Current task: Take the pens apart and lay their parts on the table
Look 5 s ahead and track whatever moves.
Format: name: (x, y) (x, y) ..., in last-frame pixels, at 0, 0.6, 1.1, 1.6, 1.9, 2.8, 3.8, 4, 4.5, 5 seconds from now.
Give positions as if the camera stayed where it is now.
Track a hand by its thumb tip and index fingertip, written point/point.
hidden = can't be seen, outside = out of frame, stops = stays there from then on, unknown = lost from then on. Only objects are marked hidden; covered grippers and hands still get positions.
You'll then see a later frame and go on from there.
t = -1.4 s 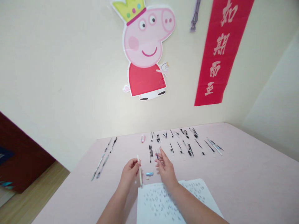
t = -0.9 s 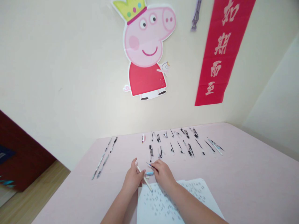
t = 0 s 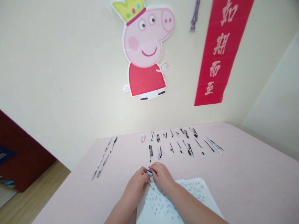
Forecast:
white pen barrel: (149, 182) (143, 169) (142, 169) (140, 165) (136, 160) (133, 157) (135, 142) (136, 139) (137, 135) (136, 135)
dark blue ink refill: (149, 170) (146, 169) (146, 170) (145, 167) (139, 163) (136, 158) hidden hidden (139, 135) (138, 137)
left hand: (143, 185)/(150, 182) (154, 183)/(154, 170) (156, 181)/(156, 173) (149, 176)/(152, 172) (142, 170)/(146, 167) (144, 169)/(139, 160) (137, 152)/(138, 146) (138, 147)/(139, 142) (138, 143)/(139, 138) (138, 142)/(138, 137)
right hand: (152, 170)/(147, 170) (157, 166)/(151, 162) (160, 164)/(154, 159) stops

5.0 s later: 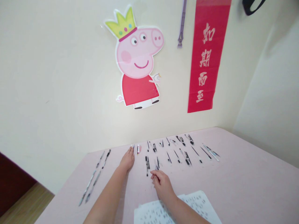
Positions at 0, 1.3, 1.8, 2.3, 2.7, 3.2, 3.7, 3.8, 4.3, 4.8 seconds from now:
clear pen with black grip: (107, 157) (107, 157) (108, 159) (124, 160) (152, 174) (148, 183) (143, 187) (143, 187) (142, 189) (142, 186)
right hand: (156, 178)/(150, 174) (157, 184)/(151, 186) (157, 184)/(151, 185) (156, 184)/(151, 185) (158, 169)/(155, 167) (150, 174)/(150, 180) (147, 180)/(148, 181) (147, 181)/(149, 182) (148, 179)/(150, 183) (151, 176)/(152, 179)

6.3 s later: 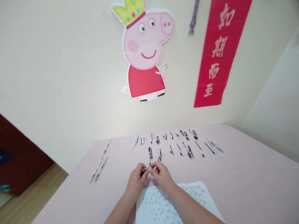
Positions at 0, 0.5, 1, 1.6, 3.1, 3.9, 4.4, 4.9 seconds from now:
right hand: (150, 170)/(150, 169) (149, 170)/(150, 171) (150, 167)/(150, 166) (150, 168)/(151, 166) (151, 165)/(153, 167) (153, 167)/(149, 166) (151, 176)/(148, 177) (150, 172)/(146, 172)

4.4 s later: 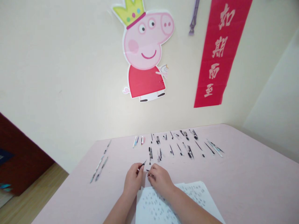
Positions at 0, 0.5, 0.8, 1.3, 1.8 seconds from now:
black ink refill: hidden hidden (147, 165) (155, 159) (167, 157)
right hand: (151, 176)/(148, 177) (150, 172)/(146, 172) (151, 171)/(146, 164) (161, 161)/(158, 154) (168, 155)/(169, 149)

